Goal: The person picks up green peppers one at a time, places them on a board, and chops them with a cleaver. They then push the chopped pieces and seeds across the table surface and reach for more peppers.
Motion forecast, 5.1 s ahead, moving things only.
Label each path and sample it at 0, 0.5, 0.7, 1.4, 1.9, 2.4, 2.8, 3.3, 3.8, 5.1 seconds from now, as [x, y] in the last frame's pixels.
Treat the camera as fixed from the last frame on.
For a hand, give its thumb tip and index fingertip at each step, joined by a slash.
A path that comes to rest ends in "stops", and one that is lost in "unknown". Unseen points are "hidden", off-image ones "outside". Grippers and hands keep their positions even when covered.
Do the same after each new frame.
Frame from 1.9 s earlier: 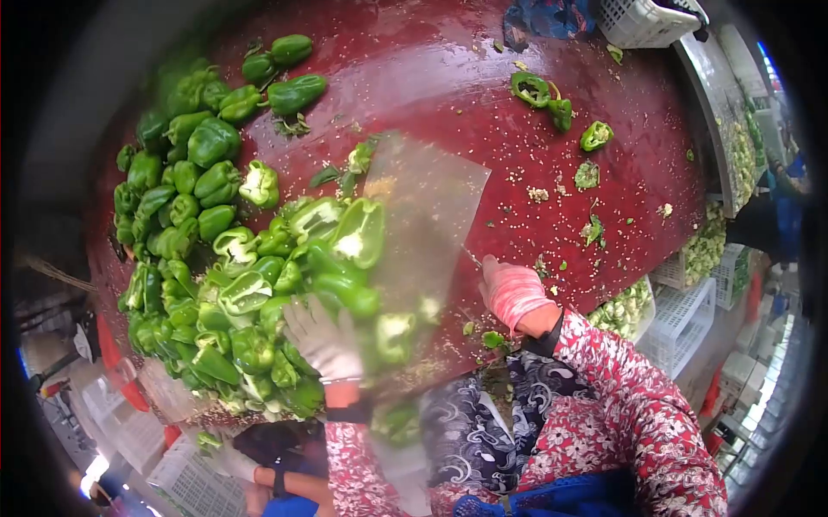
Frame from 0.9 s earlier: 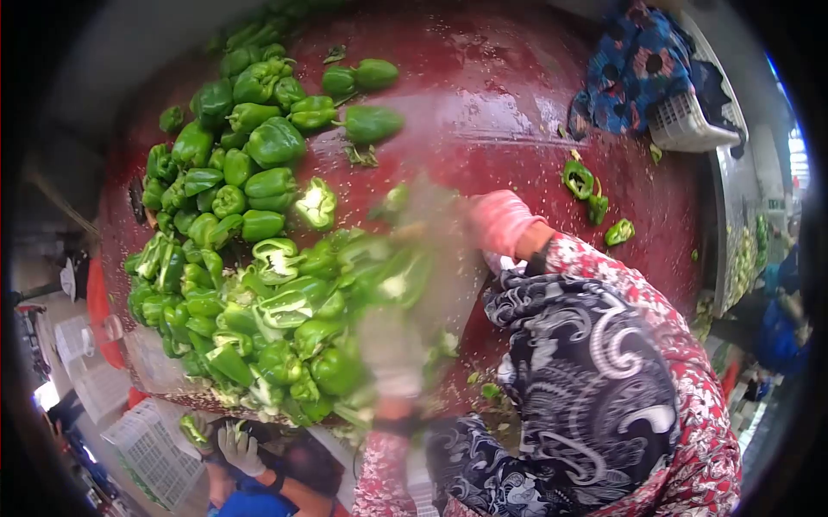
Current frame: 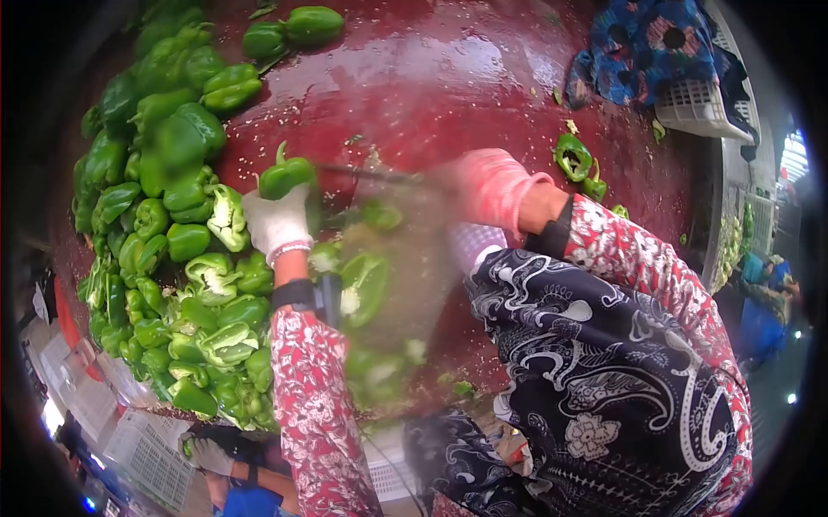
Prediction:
steel cleaver: [382, 174] [502, 185] [503, 195] [440, 173] [424, 152] [228, 103] [310, 129] [407, 217] [571, 246] hidden
translucent cutting board: [401, 278] [401, 278] [401, 278] [401, 278] [401, 278] [342, 207] [331, 189] [341, 181] [328, 173] [328, 173]
tapered green pepper: [287, 177] [429, 312] [449, 327] [314, 315] [350, 345] [312, 335] [280, 340] [289, 367] [289, 358] hidden
left hand: [303, 187]/[263, 195] [442, 329]/[412, 310] [448, 348]/[426, 336] [334, 331]/[296, 325] [365, 364]/[329, 350] [328, 345]/[292, 346] [298, 344]/[266, 353] [304, 374]/[276, 373] [307, 372]/[276, 369] [309, 373]/[308, 369]
right hand: [453, 200]/[443, 183] [553, 235]/[552, 211] [560, 251]/[560, 228] [468, 228]/[463, 204] [455, 205]/[461, 186] [294, 103]/[290, 80] [371, 137]/[371, 125] [461, 227]/[463, 215] [598, 285]/[599, 267] [613, 247]/[609, 234]

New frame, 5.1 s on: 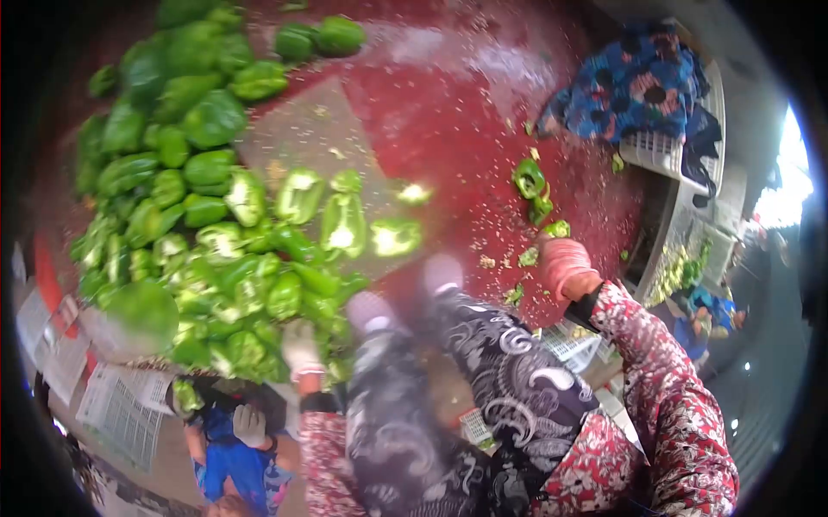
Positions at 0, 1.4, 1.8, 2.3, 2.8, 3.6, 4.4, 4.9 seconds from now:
steel cleaver: hidden [369, 73] [345, 15] [309, 56] [287, 56] outside [297, 35] [336, 82]
translucent cutting board: [323, 162] [323, 162] [323, 162] [323, 158] [353, 131] [315, 71] [293, 82] [293, 82]
ridged green pepper: [257, 80] [257, 80] [257, 80] [257, 80] [257, 80] [257, 80] [290, 120] [304, 104]
left hand: [304, 324]/[302, 321] [374, 328]/[369, 326] [351, 214]/[343, 212] [319, 199]/[300, 195] [302, 155]/[308, 168] [270, 101]/[249, 113] [305, 108]/[263, 129] [305, 118]/[281, 128]
right hand: [546, 255]/[545, 245] [447, 91]/[436, 66] [402, 36]/[396, 22] [369, 58]/[357, 50] [342, 59]/[330, 51] outside [359, 37]/[352, 26] [369, 61]/[363, 55]

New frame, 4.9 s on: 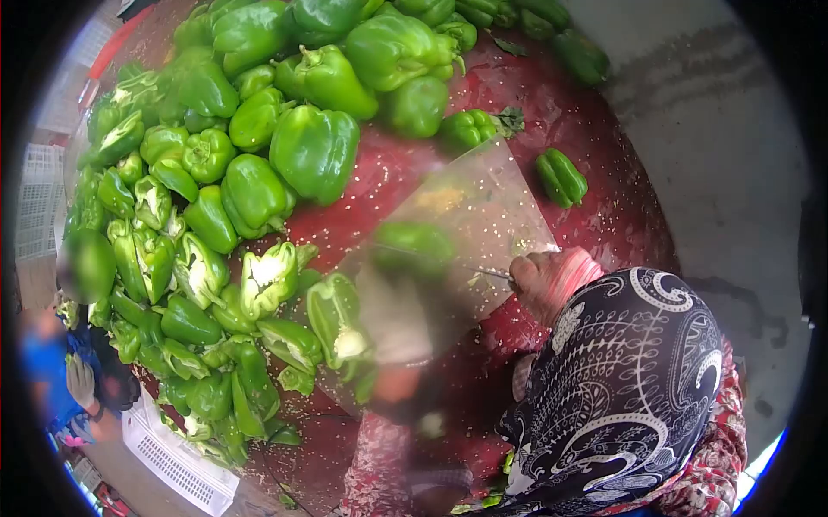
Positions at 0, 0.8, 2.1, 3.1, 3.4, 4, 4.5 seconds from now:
steel cleaver: [472, 270] [449, 233] [389, 217] [405, 269] [427, 251] [504, 157] [556, 92]
ridged green pepper: [414, 246] [389, 239] hidden hidden hidden hidden hidden
small smooth green pepper: [210, 220] [210, 220] [222, 234] [394, 281] [396, 280] hidden hidden
large blocky green pepper: [314, 153] [314, 153] [314, 153] [314, 153] [314, 153] [314, 153] [343, 151]
left hand: [404, 270]/[372, 250] [418, 256]/[348, 250] [222, 205]/[190, 212] [386, 272]/[359, 281] [383, 288]/[353, 280] [133, 335]/[95, 366] [356, 139]/[290, 116]
right hand: [524, 285]/[525, 272] [497, 284]/[492, 258] [449, 281]/[448, 265] [471, 299]/[461, 276] [477, 300]/[472, 273] [385, 274]/[361, 244] [591, 149]/[595, 148]

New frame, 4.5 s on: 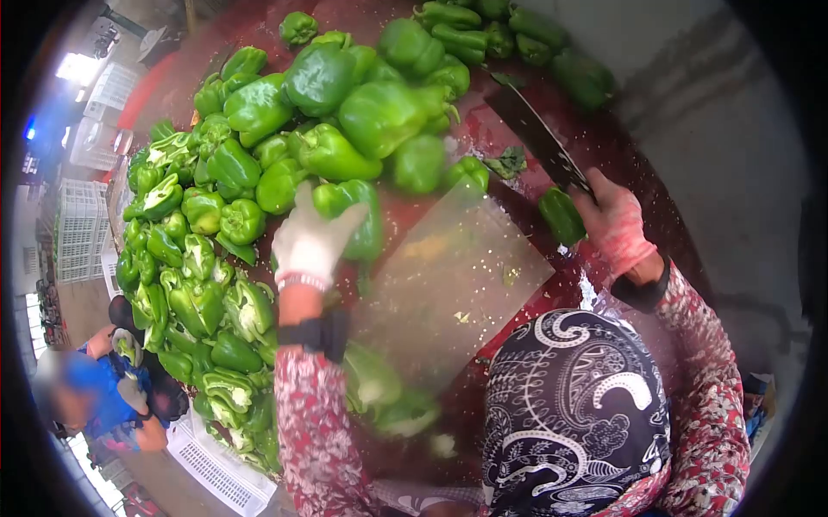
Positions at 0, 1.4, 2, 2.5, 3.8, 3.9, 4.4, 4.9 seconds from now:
steel cleaver: [537, 136] [377, 216] [473, 326] [403, 308] [304, 273] [295, 272] [259, 276] [288, 272]
large blocky green pepper: [349, 217] [472, 386] stops
green bell pepper: [295, 260] [295, 260] [295, 260] [295, 260] [321, 293] [317, 295] [297, 293] [304, 290]
long green pepper: [336, 154] [322, 264] stops
large lobed green pepper: [383, 118] [359, 297] [438, 324] [428, 318] [416, 367] stops
green bell pepper: [418, 164] [404, 269] [403, 256] stops
left hand: [356, 210]/[302, 190] [374, 322]/[336, 281] [427, 343]/[405, 332] [418, 340]/[395, 331] [303, 297]/[282, 297] [300, 299]/[283, 299] [286, 306]/[274, 302] [290, 300]/[269, 287]
right hand: [574, 190]/[581, 186] [453, 275]/[455, 253] [478, 337]/[475, 318] [460, 352]/[451, 334] [386, 313]/[378, 293] [379, 316]/[371, 297] [329, 322]/[333, 304] [351, 333]/[347, 313]

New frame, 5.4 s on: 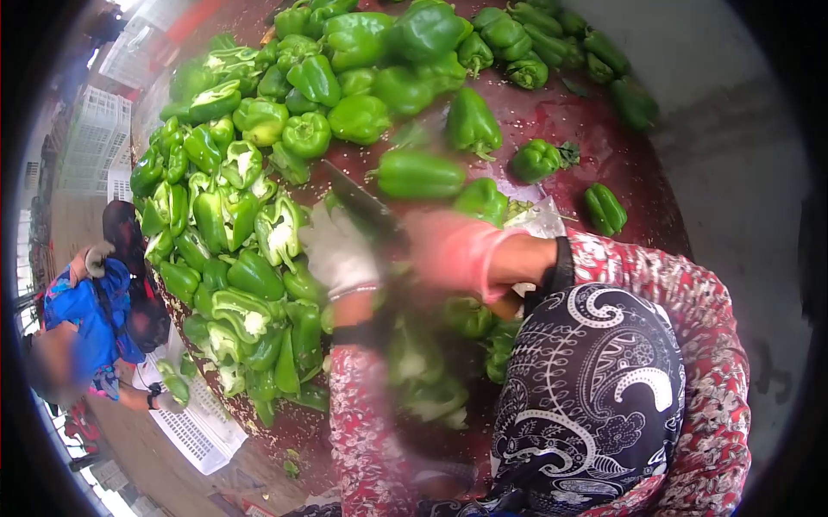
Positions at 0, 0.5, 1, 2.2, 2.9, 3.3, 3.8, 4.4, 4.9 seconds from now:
steel cleaver: [362, 204] [314, 188] [415, 156] [472, 116] [550, 186] [539, 206] [595, 173] [610, 217] [605, 202]
long green pepper: [420, 173] [420, 173] [422, 166] [422, 155] stops
grooved dark green pepper: [604, 208] [604, 208] [604, 208] [604, 208] [604, 208] [604, 208] [604, 208] [604, 208] [587, 221]
green bell pepper: [481, 203] [481, 203] [481, 203] [481, 203] [487, 211] [497, 207] [501, 204] [509, 203] [511, 204]
left hand: [337, 210]/[319, 207] [326, 239]/[306, 232] [414, 187]/[402, 169] [432, 191]/[417, 165] [479, 233]/[463, 205] [496, 233]/[483, 219] [507, 236]/[497, 210] [507, 244]/[497, 214] [513, 247]/[508, 218]
right hand: [428, 276]/[429, 262] [385, 253]/[384, 228] [499, 178]/[486, 167] [488, 179]/[485, 169] [572, 244]/[570, 228] [566, 243]/[562, 231] [605, 223]/[591, 202] [628, 267]/[631, 255] [620, 247]/[622, 246]

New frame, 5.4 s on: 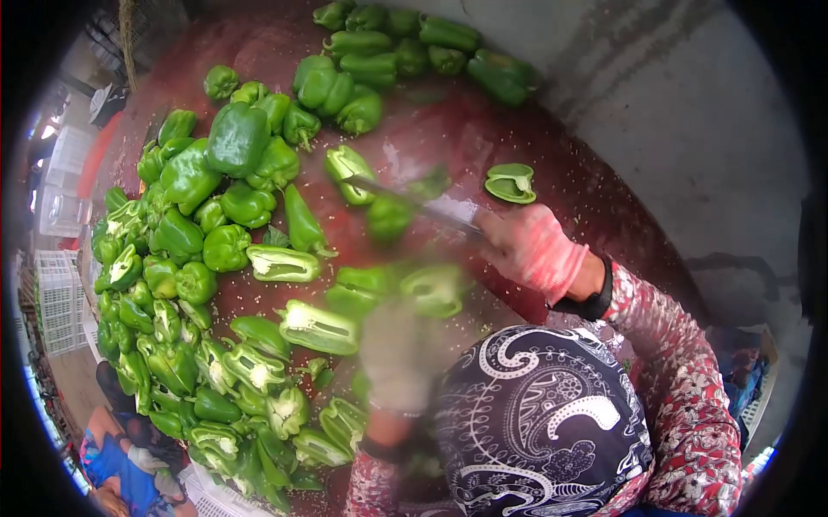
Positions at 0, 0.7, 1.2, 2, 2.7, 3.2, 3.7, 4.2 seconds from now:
steel cleaver: [414, 204] [550, 172] [334, 222] [198, 373] [428, 278] [358, 289] [396, 331] [373, 310]
large blocky green pepper: [430, 409] [430, 409] [430, 409] [430, 409] [434, 379] [348, 339] [333, 350] [323, 361]
grooved dark green pepper: [433, 290] [433, 290] [369, 292] hidden hidden hidden hidden hidden
green bell pepper: [361, 292] [361, 292] [313, 313] hidden hidden hidden hidden hidden
pointed green pepper: [304, 221] [304, 221] [281, 245] hidden hidden hidden hidden hidden
left hand: [429, 323]/[418, 302] [465, 291]/[471, 278] [383, 312]/[385, 297] [250, 450]/[231, 442] [449, 404]/[456, 381] [351, 385]/[325, 371] [371, 391]/[331, 387] [357, 356]/[297, 371]
right hand: [471, 254]/[473, 234] [560, 209]/[563, 206] [382, 245]/[382, 231] [253, 374]/[251, 362] [471, 322]/[465, 305] [432, 328]/[428, 312] [416, 343]/[418, 333] [425, 332]/[422, 315]

